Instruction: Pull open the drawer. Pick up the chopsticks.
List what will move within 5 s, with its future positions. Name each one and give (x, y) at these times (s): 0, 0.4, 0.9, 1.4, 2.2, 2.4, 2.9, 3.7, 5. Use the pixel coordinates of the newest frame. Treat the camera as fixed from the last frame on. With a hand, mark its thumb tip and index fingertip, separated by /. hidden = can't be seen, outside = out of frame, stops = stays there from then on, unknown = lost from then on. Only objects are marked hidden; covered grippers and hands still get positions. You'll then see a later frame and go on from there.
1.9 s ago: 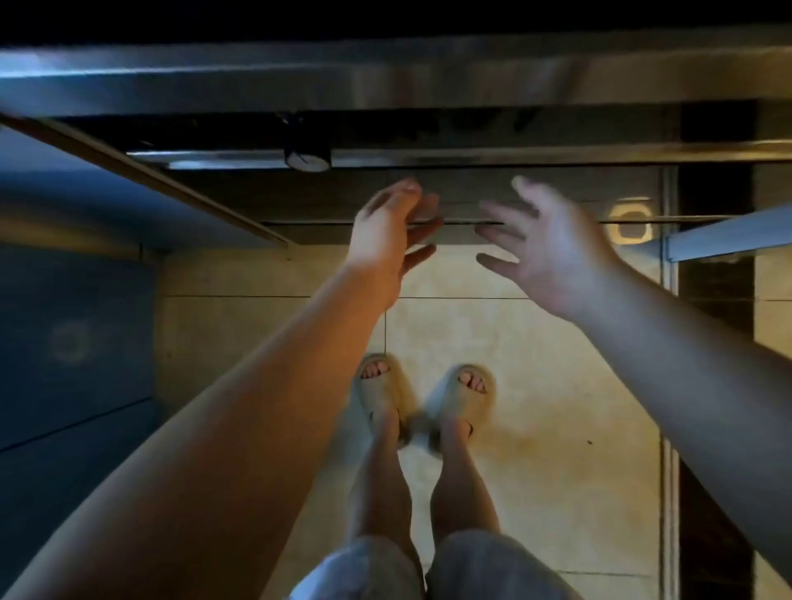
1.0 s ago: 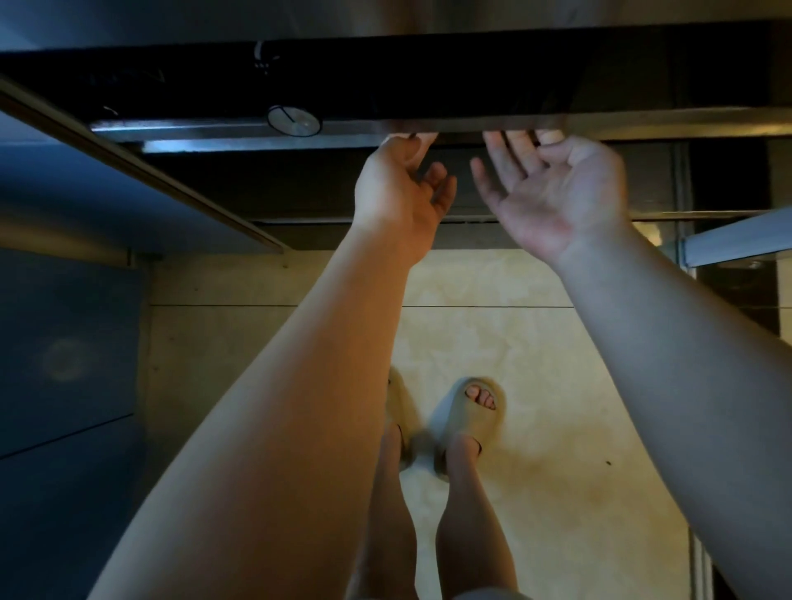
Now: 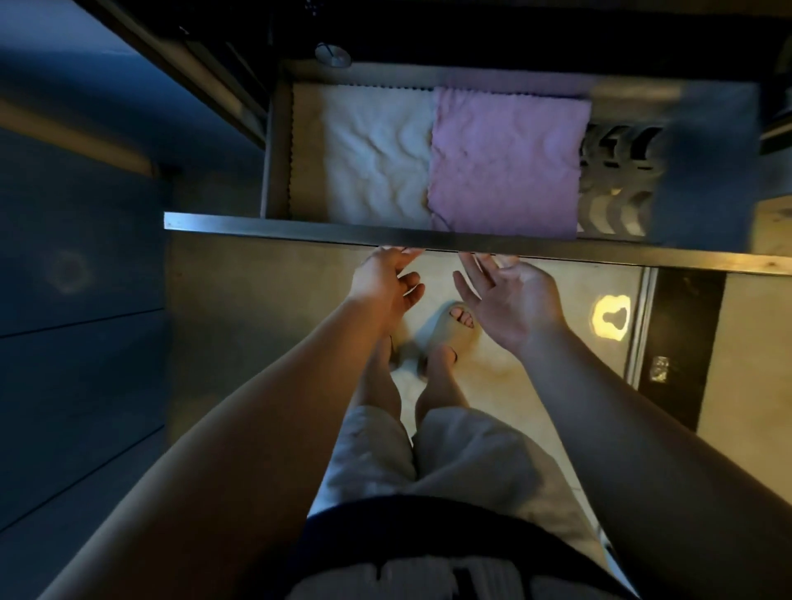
steel drawer with cloth liners: (507, 176) (500, 210) (515, 216) (443, 202) stops
left hand: (408, 260)/(412, 248) (401, 297)/(415, 294) (360, 360)/(367, 356) (190, 530)/(100, 484) outside outside outside outside outside
right hand: (491, 273)/(491, 244) (495, 310)/(484, 287) (447, 327)/(435, 307) (218, 534)/(111, 440) outside outside outside outside outside

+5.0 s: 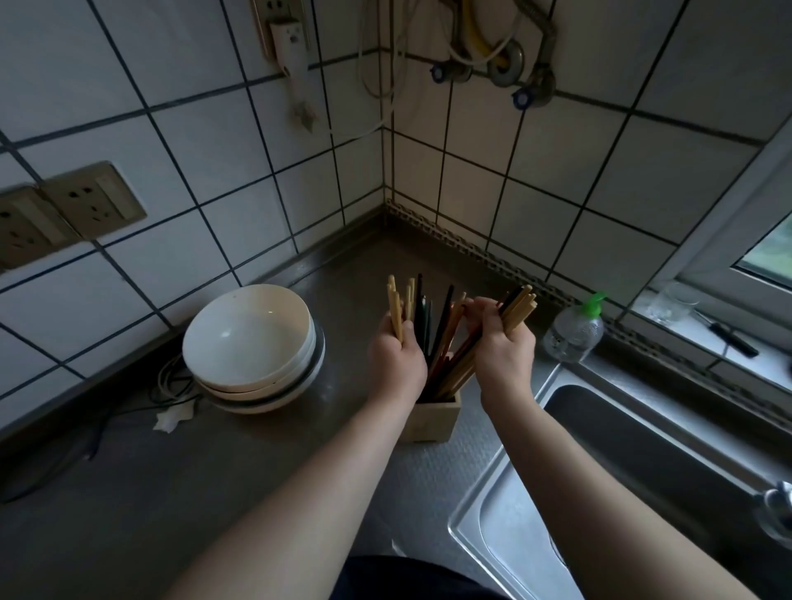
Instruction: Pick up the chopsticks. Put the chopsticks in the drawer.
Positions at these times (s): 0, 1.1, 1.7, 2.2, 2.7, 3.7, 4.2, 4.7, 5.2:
small bunch of bamboo chopsticks: (401, 328) (369, 467) outside hidden hidden hidden hidden hidden hidden
large bunch of bamboo and red chopsticks: (485, 340) outside hidden hidden hidden hidden hidden hidden hidden
left hand: (407, 319)/(413, 314) (409, 436)/(440, 390) outside unknown
right hand: (491, 303)/(472, 301) (744, 561)/(694, 500) unknown

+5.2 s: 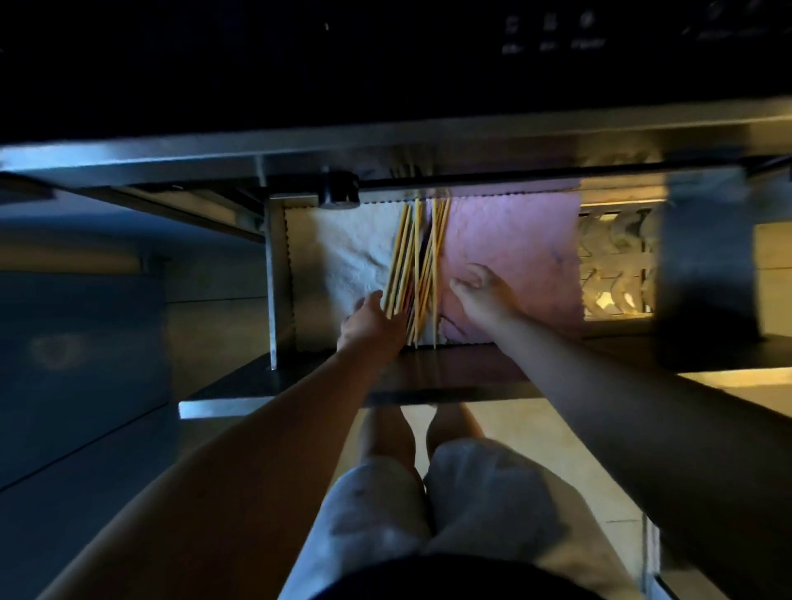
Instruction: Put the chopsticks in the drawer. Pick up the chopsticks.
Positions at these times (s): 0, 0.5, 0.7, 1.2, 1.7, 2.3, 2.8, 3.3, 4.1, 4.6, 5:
left hand: (403, 308)/(385, 292) (423, 357)/(367, 280) (411, 432)/(315, 323) outside outside outside outside outside outside outside outside
right hand: (453, 276)/(467, 263) (506, 325)/(519, 233) (498, 384)/(498, 240) outside outside outside outside unknown

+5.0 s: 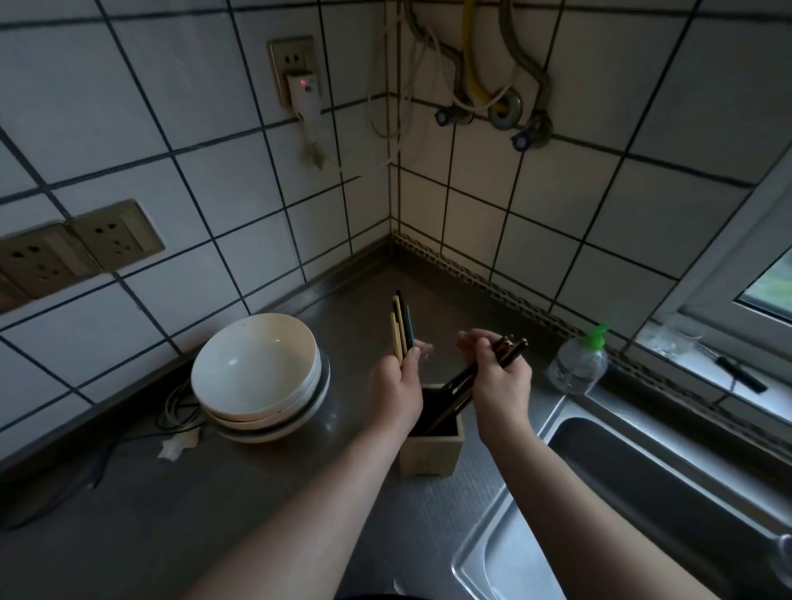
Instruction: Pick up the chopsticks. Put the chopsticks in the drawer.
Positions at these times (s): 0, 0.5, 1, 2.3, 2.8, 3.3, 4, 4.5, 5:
small bunch of black and bamboo chopsticks: (403, 346) (384, 346) (410, 465) hidden hidden hidden hidden hidden hidden
bunch of multicolored chopsticks: (474, 381) (528, 368) outside hidden hidden hidden hidden hidden hidden
left hand: (414, 349)/(429, 350) (394, 333)/(409, 324) (428, 445)/(458, 444) unknown
right hand: (483, 343)/(469, 336) (552, 317)/(536, 306) (743, 540)/(730, 521) unknown

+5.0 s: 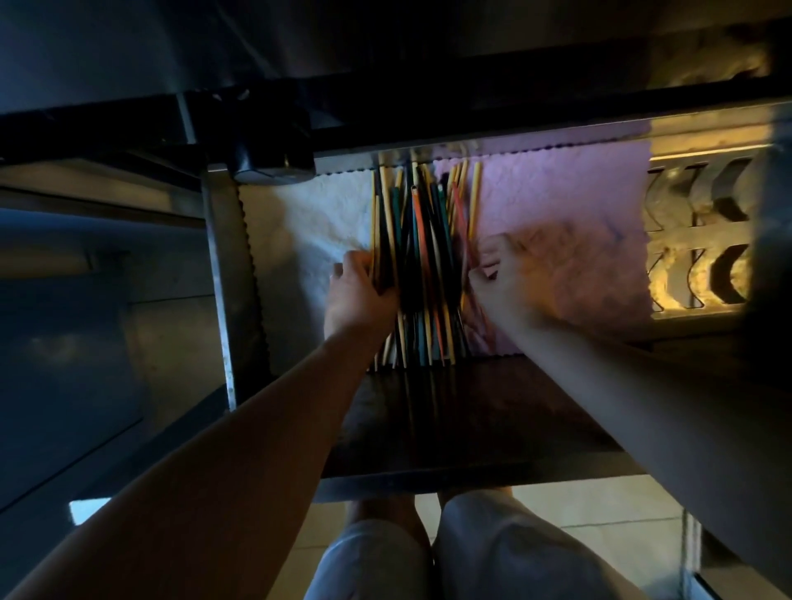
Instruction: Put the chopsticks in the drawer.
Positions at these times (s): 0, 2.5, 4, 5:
few bamboo chopsticks with a red one: hidden (479, 229) (485, 305) (495, 296)
left hand: (392, 285)/(374, 262) (388, 280)/(391, 275) (393, 258)/(384, 267) (393, 262)/(377, 263)
right hand: (462, 268)/(472, 248) (463, 210)/(472, 220) (457, 234)/(455, 253) (471, 224)/(470, 250)

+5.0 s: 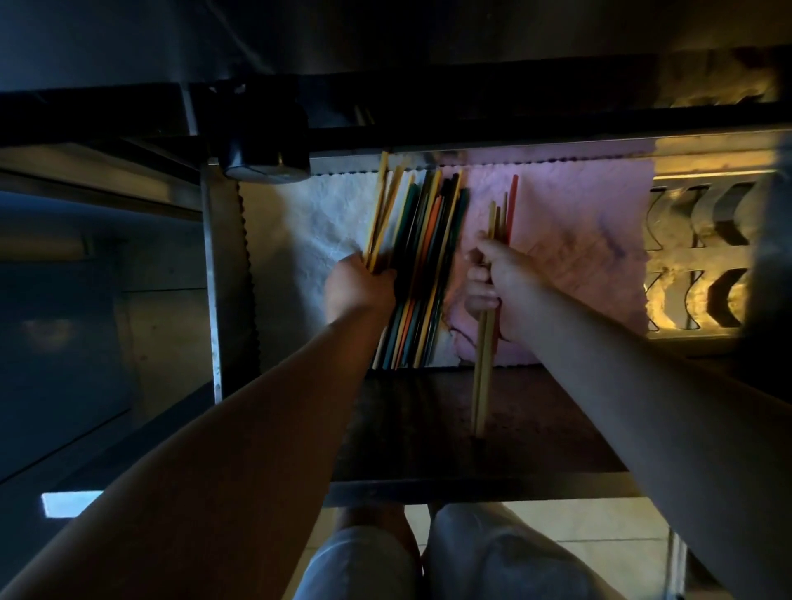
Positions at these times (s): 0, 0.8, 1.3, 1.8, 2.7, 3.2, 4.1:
handful of plain bamboo chopsticks: (375, 254) (381, 265) (376, 269) (377, 271) (394, 263) (387, 259) (372, 257)
few bamboo chopsticks with a red one: (491, 307) (483, 306) (500, 283) (515, 285) (491, 282) (468, 286) (459, 281)
left hand: (391, 266)/(375, 266) (388, 266)/(390, 284) (386, 267)/(391, 279) (388, 270)/(393, 285) (411, 272)/(396, 264) (392, 265)/(389, 264) (380, 263)/(378, 274)
right hand: (472, 233)/(469, 259) (472, 241)/(457, 256) (486, 207)/(471, 232) (501, 209)/(489, 237) (460, 230)/(459, 250) (435, 243)/(428, 245) (431, 238)/(427, 245)

